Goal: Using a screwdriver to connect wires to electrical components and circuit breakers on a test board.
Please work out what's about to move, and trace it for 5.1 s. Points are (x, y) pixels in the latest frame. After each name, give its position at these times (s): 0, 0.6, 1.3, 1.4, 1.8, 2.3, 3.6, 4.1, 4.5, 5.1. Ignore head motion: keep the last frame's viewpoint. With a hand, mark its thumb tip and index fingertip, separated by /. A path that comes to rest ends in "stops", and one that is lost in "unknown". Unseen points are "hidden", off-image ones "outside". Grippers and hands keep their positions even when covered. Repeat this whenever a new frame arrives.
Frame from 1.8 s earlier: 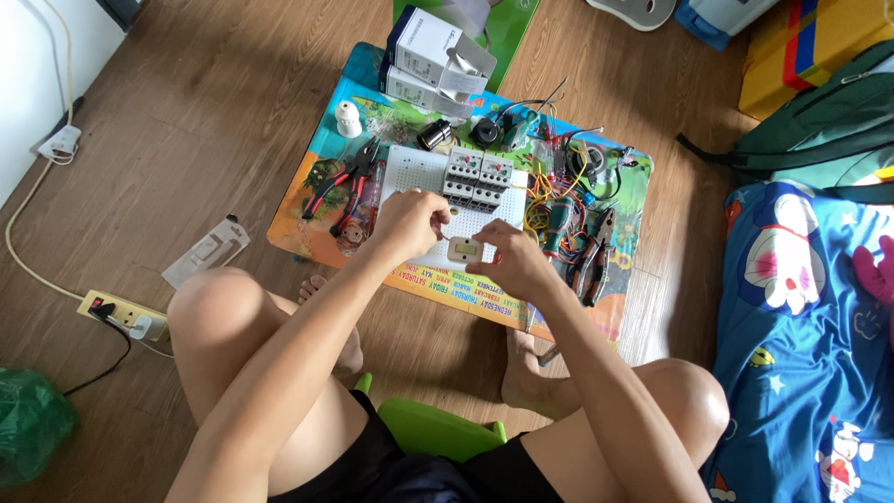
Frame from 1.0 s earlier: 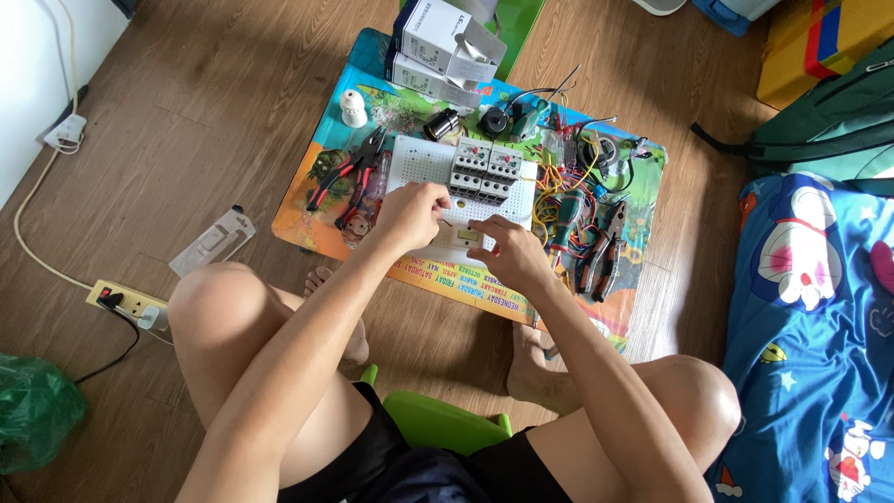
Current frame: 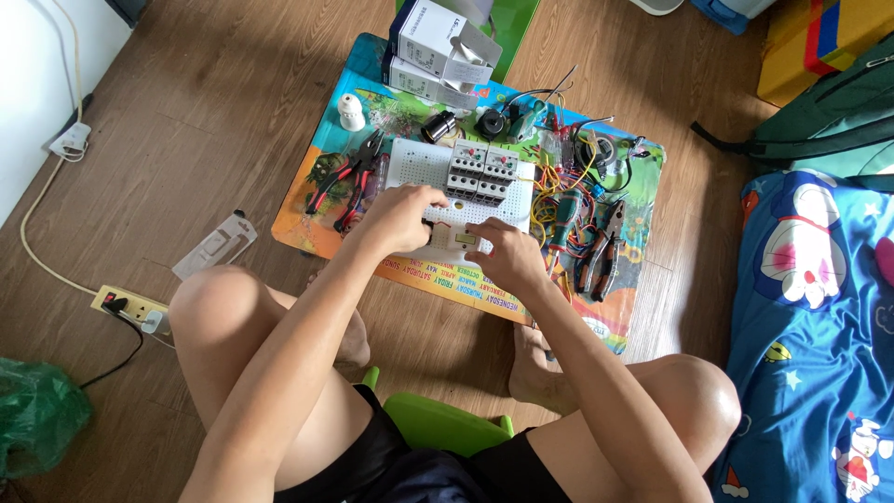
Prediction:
screwdriver with green and black handle: (563, 225) (563, 225) (563, 225) (563, 225) (563, 225) (562, 226) (529, 216) (522, 211) (517, 211) (503, 215)
left hand: (424, 228)/(441, 214) (428, 216)/(436, 206) (457, 247)/(467, 235) (460, 244)/(467, 232) (461, 249)/(460, 234) (458, 254)/(461, 237) (460, 253)/(469, 236) (461, 255)/(470, 232) (461, 254)/(468, 233) (461, 254)/(464, 239)
right hand: (467, 254)/(468, 228) (469, 256)/(468, 228) (461, 255)/(471, 228) (461, 256)/(471, 228) (467, 259)/(473, 229) (565, 205)/(587, 201) (526, 220)/(584, 168) (517, 218)/(564, 171) (508, 217)/(552, 173) (486, 214)/(523, 173)

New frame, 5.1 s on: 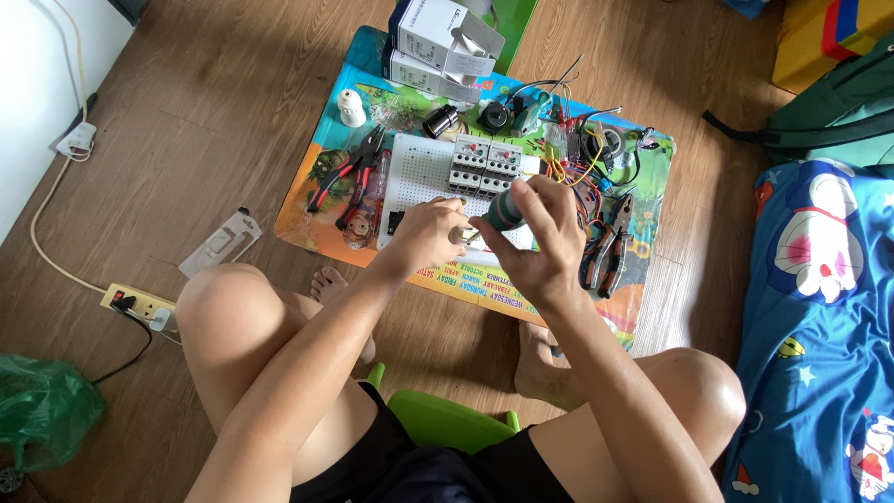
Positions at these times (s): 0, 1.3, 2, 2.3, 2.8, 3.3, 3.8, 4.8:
screwdriver with green and black handle: (500, 214) (493, 226) (493, 220) (502, 215) (499, 218) (502, 204) (511, 191) (509, 202)
right hand: (485, 212)/(520, 170) (471, 235)/(489, 195) (497, 226)/(488, 178) (493, 216)/(516, 175) (497, 219)/(506, 186) (504, 209)/(516, 156) (515, 191)/(537, 137) (508, 207)/(525, 159)

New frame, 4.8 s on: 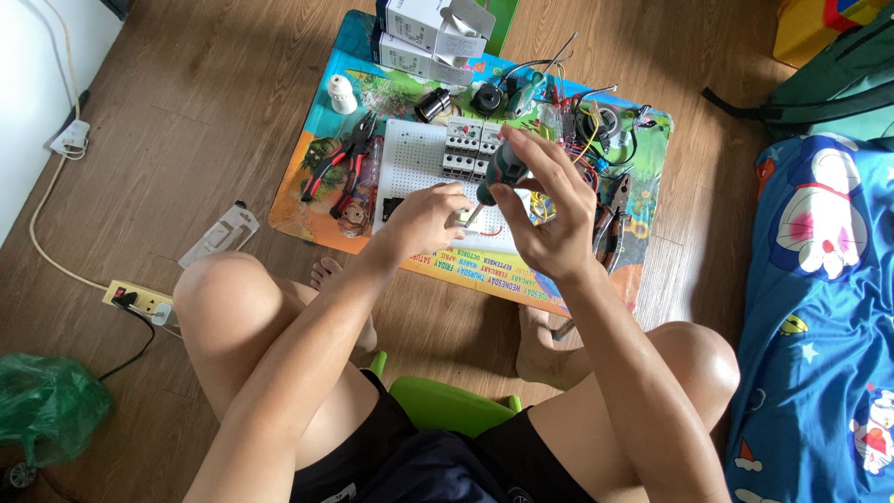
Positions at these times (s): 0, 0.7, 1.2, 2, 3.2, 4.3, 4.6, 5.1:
screwdriver with green and black handle: (499, 177) (474, 195) (480, 193) (484, 192) stops
right hand: (499, 183)/(513, 132) (470, 207)/(465, 162) (491, 198)/(477, 148) (468, 200)/(488, 156) (480, 200)/(483, 156) (488, 198)/(497, 161) (473, 204)/(489, 165) (484, 201)/(489, 166)

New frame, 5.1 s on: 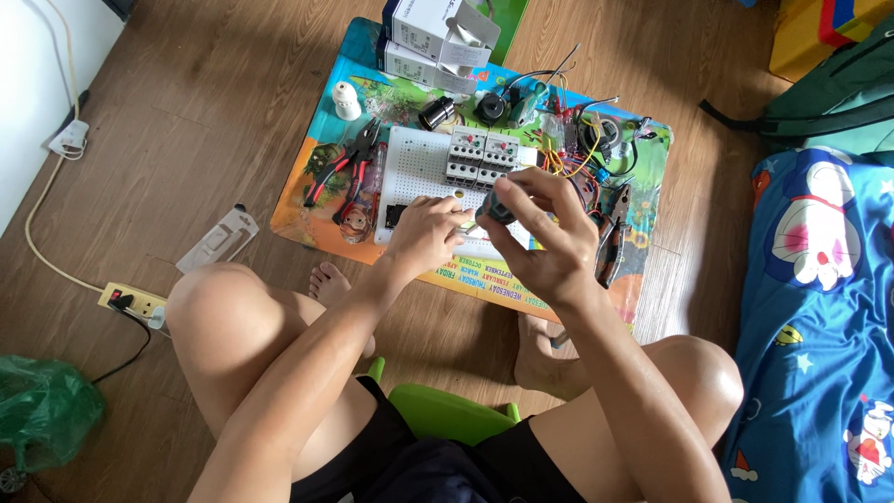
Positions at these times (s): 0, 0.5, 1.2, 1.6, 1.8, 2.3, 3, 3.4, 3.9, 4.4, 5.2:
screwdriver with green and black handle: (494, 208) (502, 205) (508, 189) (510, 189) (509, 190) (507, 192) (494, 206) (491, 209) (488, 212) (490, 205) (497, 203)
right hand: (491, 212)/(498, 178) (492, 208)/(509, 166) (495, 191)/(529, 142) (495, 190)/(532, 142) (494, 190)/(531, 142) (489, 195)/(524, 147) (487, 211)/(499, 175) (495, 212)/(496, 179) (490, 219)/(489, 183) (497, 213)/(496, 170) (484, 211)/(502, 174)

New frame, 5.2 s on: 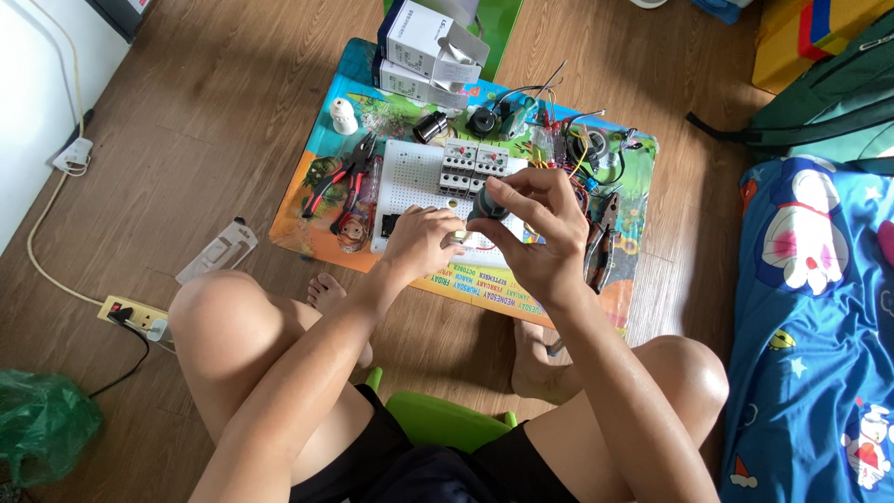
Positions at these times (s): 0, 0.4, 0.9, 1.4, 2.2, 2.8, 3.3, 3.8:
right hand: (474, 215)/(489, 179) (487, 213)/(486, 183) (491, 205)/(501, 173) (491, 214)/(488, 175) (484, 218)/(482, 176) (492, 208)/(500, 170) (487, 214)/(493, 174) (510, 201)/(512, 168)

